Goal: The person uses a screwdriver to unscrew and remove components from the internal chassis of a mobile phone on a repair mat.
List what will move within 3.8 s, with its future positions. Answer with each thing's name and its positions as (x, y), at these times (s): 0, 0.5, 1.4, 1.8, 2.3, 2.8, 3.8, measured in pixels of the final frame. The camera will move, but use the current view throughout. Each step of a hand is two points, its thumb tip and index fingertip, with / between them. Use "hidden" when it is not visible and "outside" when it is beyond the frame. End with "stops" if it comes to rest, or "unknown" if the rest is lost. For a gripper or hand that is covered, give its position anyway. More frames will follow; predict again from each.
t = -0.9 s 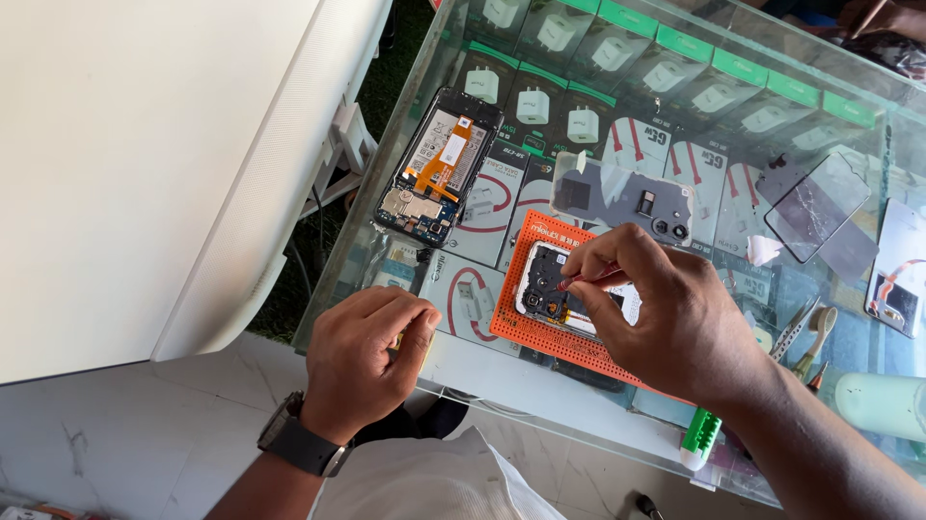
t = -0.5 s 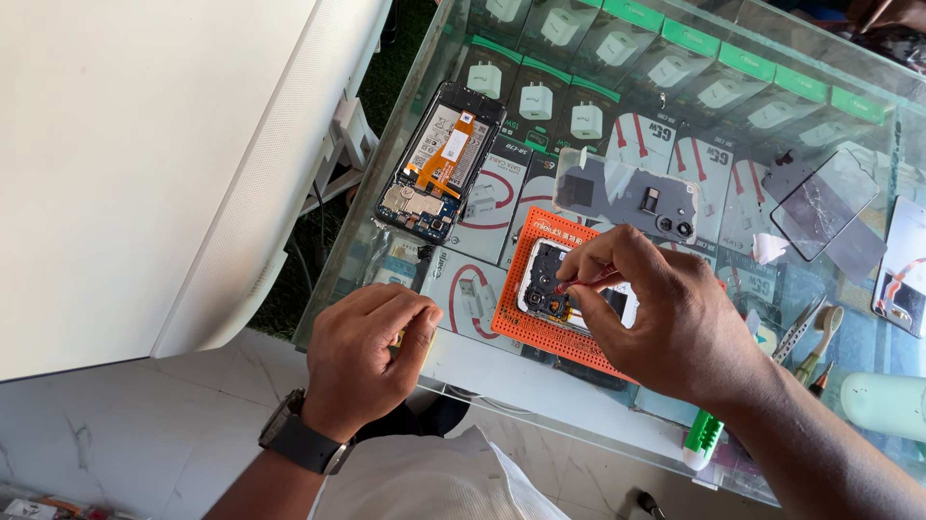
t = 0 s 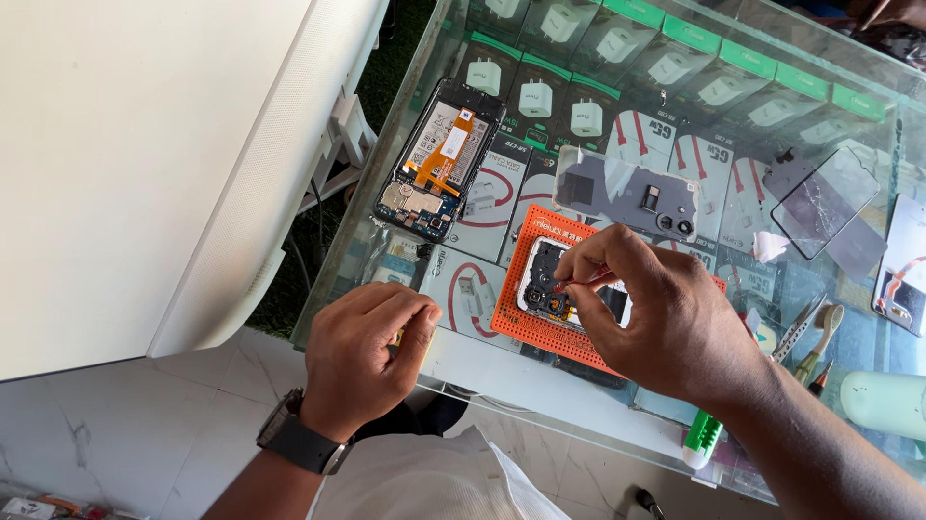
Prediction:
red precision screwdriver: (598, 274) (577, 274) (584, 277) (588, 278) (674, 257) (755, 238) (733, 274)
left hand: (433, 307)/(431, 313) (432, 311)/(428, 313) (431, 312)/(429, 315) (434, 312)/(431, 318) (427, 307)/(424, 315) (425, 310)/(419, 312) (412, 302)/(407, 301)
right hand: (571, 292)/(591, 273) (549, 312)/(581, 250) (560, 278)/(574, 266) (561, 317)/(603, 266) (566, 282)/(581, 258) (730, 238)/(753, 233) (839, 487)/(841, 468)

